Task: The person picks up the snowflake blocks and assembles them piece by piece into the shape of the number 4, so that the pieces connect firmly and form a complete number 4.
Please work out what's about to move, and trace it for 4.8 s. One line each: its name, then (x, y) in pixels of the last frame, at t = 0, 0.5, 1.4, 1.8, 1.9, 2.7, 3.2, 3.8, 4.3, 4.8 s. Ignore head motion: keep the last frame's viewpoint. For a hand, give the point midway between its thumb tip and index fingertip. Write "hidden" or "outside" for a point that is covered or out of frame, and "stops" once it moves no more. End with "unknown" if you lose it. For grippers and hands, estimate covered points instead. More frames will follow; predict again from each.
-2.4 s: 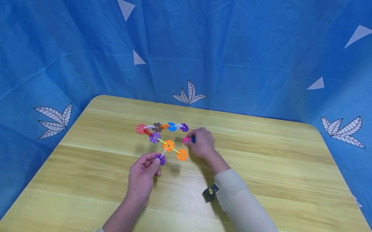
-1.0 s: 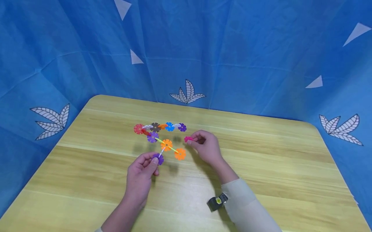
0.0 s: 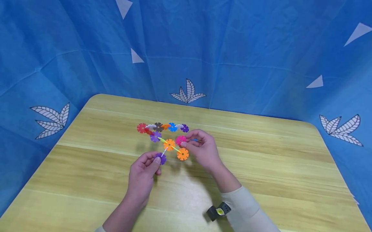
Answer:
multicolored snowflake block assembly: (169, 145) (171, 146) (173, 150) (170, 153) (169, 153) (168, 153) (168, 154) (168, 155) (169, 155) (171, 156)
pink snowflake block: (181, 141) (180, 142) (181, 144) (178, 147) (177, 147) stops
left hand: (162, 156) (165, 158) (171, 161) (169, 158) (168, 157) (168, 157) (168, 157) (167, 158) (169, 158) (171, 159)
right hand: (185, 141) (184, 143) (184, 145) (182, 146) (181, 147) (178, 144) (177, 146) stops

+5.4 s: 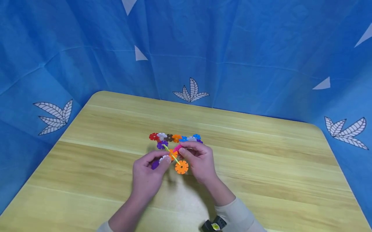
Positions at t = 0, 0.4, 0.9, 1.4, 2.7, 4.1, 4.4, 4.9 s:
multicolored snowflake block assembly: (173, 154) (172, 154) (170, 151) (168, 150) (165, 150) (167, 150) stops
pink snowflake block: (178, 148) (178, 148) (177, 146) (174, 145) (171, 145) (173, 145) stops
blue snowflake block: (197, 137) (197, 137) (197, 137) (197, 137) (197, 138) (202, 140) stops
left hand: (172, 156) (171, 155) (170, 154) (166, 153) (163, 153) (166, 153) stops
right hand: (180, 147) (181, 146) (187, 149) (198, 140) (197, 139) (204, 141) stops

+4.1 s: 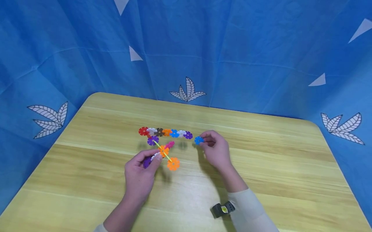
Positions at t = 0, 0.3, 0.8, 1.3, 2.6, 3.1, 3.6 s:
multicolored snowflake block assembly: (164, 151) (164, 151) (167, 151) (168, 151) (170, 154) (172, 154) (170, 150)
pink snowflake block: (170, 145) (171, 145) (172, 146) (173, 145) (176, 148) (177, 148) (176, 144)
blue snowflake block: (199, 140) (201, 139) (199, 141) (189, 142) (183, 142) (183, 144) (182, 139)
left hand: (163, 154) (163, 154) (165, 153) (166, 154) (170, 157) (170, 157) (170, 154)
right hand: (201, 140) (204, 139) (203, 140) (192, 142) (186, 142) stops

